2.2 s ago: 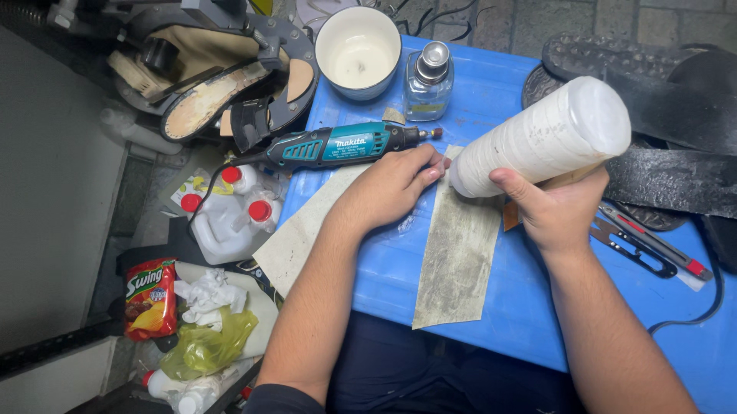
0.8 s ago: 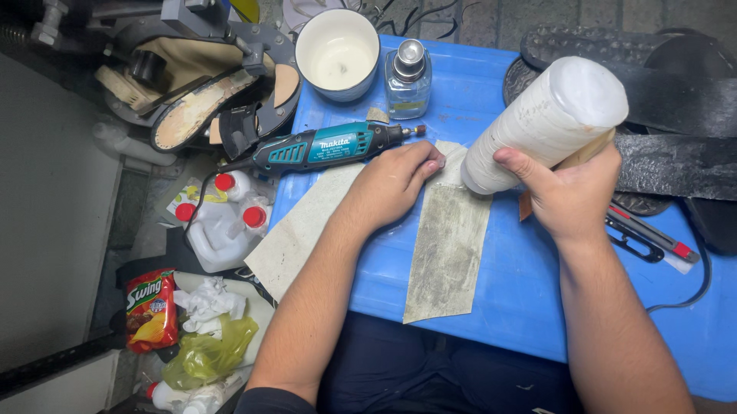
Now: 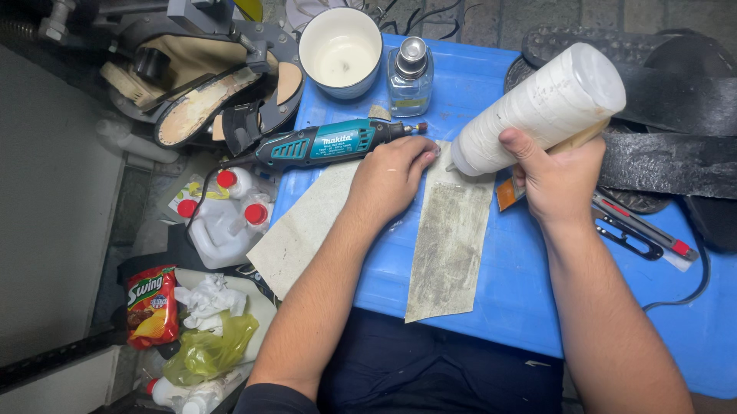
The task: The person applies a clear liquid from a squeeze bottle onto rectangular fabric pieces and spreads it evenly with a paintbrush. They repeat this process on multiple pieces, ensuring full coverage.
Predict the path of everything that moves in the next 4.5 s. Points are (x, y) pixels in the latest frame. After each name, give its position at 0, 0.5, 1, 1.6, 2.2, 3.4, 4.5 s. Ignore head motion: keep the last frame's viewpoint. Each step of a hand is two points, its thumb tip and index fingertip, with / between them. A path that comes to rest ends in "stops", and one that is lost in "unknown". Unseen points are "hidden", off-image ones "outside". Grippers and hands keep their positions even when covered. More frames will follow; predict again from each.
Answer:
white plastic squeeze bottle: (537, 112) (550, 107) (565, 101) (545, 102) (576, 96) (494, 64) (494, 64)
wooden paintbrush with orange bristles: (547, 164) (567, 159) (563, 160) (539, 167) (551, 165) (526, 203) (501, 212)
left hand: (433, 154)/(431, 150) (442, 154)/(437, 147) (445, 165)/(444, 159) (446, 161)/(444, 157) (431, 158)/(438, 136) (424, 164)/(432, 152) (434, 249)/(451, 236)
right hand: (506, 132)/(524, 122) (507, 140)/(543, 109) (564, 106)/(556, 99) (542, 111)/(538, 102) (635, 88)/(563, 96) (509, 164)/(489, 157) (501, 219)/(494, 197)

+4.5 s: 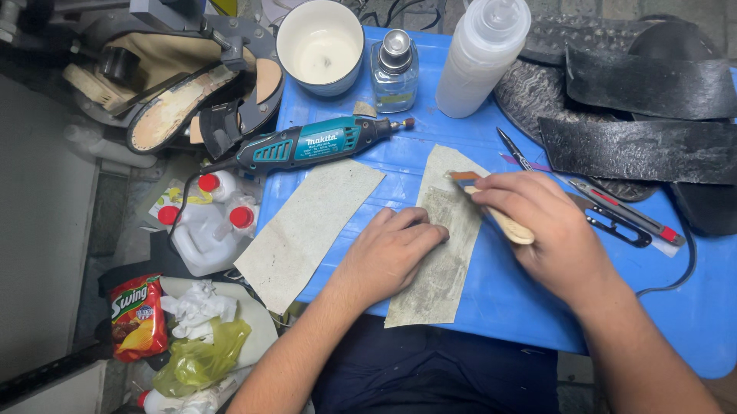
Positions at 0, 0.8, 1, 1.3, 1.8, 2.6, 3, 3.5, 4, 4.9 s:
wooden paintbrush with orange bristles: (493, 209) (536, 168) (537, 160) (547, 154) (518, 173) (489, 149) (461, 211) (434, 192) (454, 171) (486, 138)
left hand: (427, 249)/(443, 234) (433, 247)/(442, 234) (433, 247)/(442, 233) (432, 248)/(442, 234) (430, 249)/(441, 238) (431, 252)/(440, 239) (431, 252)/(439, 240) (440, 256)/(438, 243) (452, 273)/(436, 248) (449, 267)/(434, 247)
right hand: (493, 216)/(486, 194) (526, 167)/(528, 152) (524, 173)/(525, 157) (531, 154)/(537, 139) (508, 179)/(511, 166) (481, 165)/(480, 151) (460, 222)/(451, 198) (442, 204)/(435, 185) (448, 176)/(448, 161) (473, 146)/(476, 131)

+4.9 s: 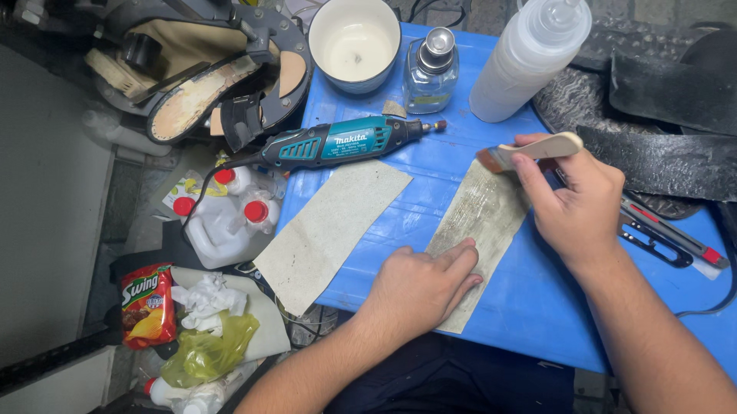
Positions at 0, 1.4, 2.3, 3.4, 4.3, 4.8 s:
wooden paintbrush with orange bristles: (527, 151) (544, 150) (575, 202) (598, 229) (521, 176) (558, 131)
left hand: (478, 281)/(462, 259) (477, 281)/(465, 263) (457, 277)/(459, 249) (463, 277)/(464, 253) (472, 273)/(461, 258) (459, 274)/(457, 256)
right hand: (513, 158)/(517, 142) (533, 157)/(539, 144) (567, 207)/(574, 193) (590, 214)/(622, 222) (506, 170)/(527, 167) (532, 129)/(550, 126)

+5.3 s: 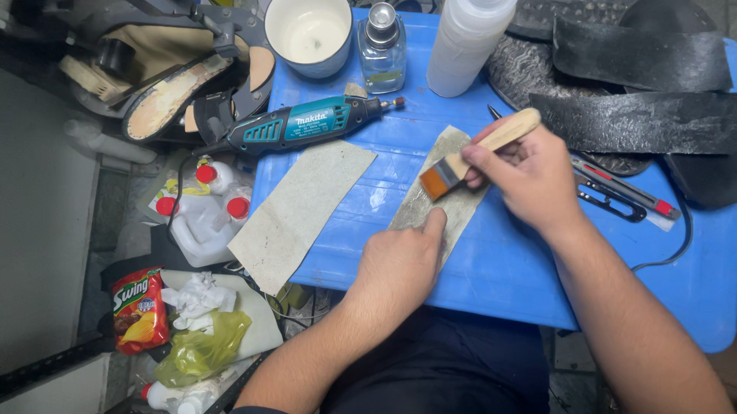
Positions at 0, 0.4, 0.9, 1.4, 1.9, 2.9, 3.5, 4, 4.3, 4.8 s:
wooden paintbrush with orange bristles: (479, 153) (472, 150) (493, 120) (476, 123) (505, 122) (544, 130) (572, 166) (501, 127) (533, 140) (541, 186)
right hand: (477, 146)/(483, 138) (467, 141)/(474, 136) (477, 111)/(490, 113) (469, 125)/(479, 119) (487, 122)/(496, 119) (526, 127)/(533, 129) (546, 160)/(549, 160) (482, 134)/(487, 128) (507, 142)/(515, 139) (528, 179)/(536, 167)

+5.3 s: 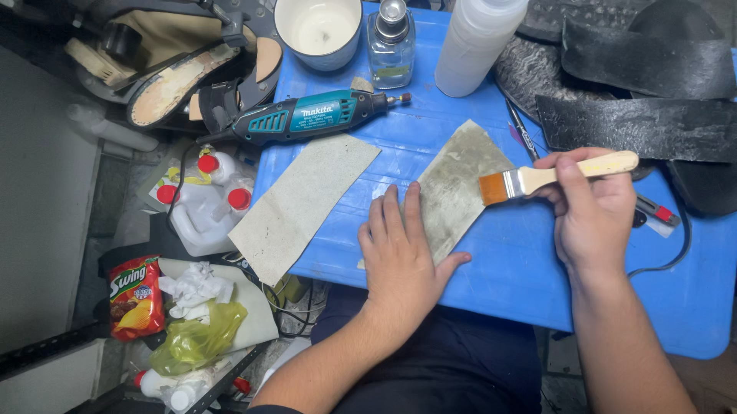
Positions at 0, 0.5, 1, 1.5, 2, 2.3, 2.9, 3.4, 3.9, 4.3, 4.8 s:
wooden paintbrush with orange bristles: (556, 175) (598, 171) (517, 271) (610, 302) outside (529, 221) (463, 224) (509, 213) (511, 170) (513, 171) (495, 200)
stained grey-beige fabric strip: (440, 198) (442, 194) (446, 198) (661, 239) (566, 231) (472, 195) (168, 153) (190, 41) (185, 73) stops
clean off-white fabric strip: (302, 204) (302, 204) (302, 204) (302, 204) (302, 204) (302, 204) (302, 204) (302, 204) (302, 204) (294, 229) (378, 243)
left hand: (468, 254)/(408, 186) (447, 255)/(395, 170) (448, 254)/(402, 167) (596, 303)/(608, 182) (508, 271)/(530, 199) (422, 244)/(437, 176) (175, 227)/(139, 185) (209, 91)/(166, 60) (186, 173)/(168, 170) (262, 254)/(251, 238) (339, 251)/(336, 238)
right hand: (566, 161)/(565, 156) (611, 161)/(611, 162) (510, 243)/(495, 235) (636, 277)/(606, 248) (644, 279)/(703, 203) (464, 255)/(454, 161) (422, 207)/(415, 169) (518, 178)/(499, 169) (582, 142)/(529, 152) (577, 126)/(515, 160) (483, 169)/(453, 133)

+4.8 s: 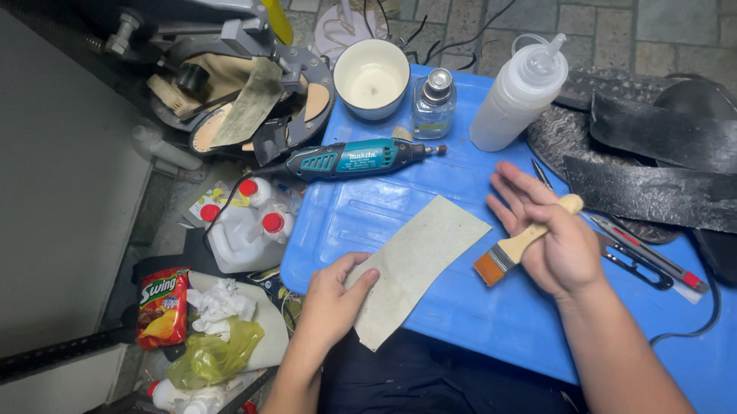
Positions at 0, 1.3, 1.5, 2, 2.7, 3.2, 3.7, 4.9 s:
white plastic squeeze bottle: (517, 97) (517, 97) (517, 97) (517, 97) (517, 97) (543, 133) (558, 179) (606, 163)
wooden paintbrush with orange bristles: (527, 238) (546, 261) (567, 256) (550, 322) (573, 249) (536, 242) (540, 247) (606, 223)
clean off-white fabric strip: (413, 267) (445, 241) (472, 246) (457, 263) (465, 255) (465, 255) (465, 255) (470, 250)
left hand: (377, 270)/(374, 258) (524, 314)/(523, 230) (481, 301)/(443, 215) (439, 245)/(416, 192) (474, 131)/(470, 105) (561, 178)/(529, 83) (465, 224)/(454, 221) (486, 218)/(482, 207)
right hand: (518, 209)/(491, 175) (501, 238)/(495, 237) (520, 245)/(515, 241) (501, 295)/(490, 278) (565, 210)/(542, 195) (600, 176)/(514, 181) (586, 189)/(525, 171) (573, 188)/(607, 152)

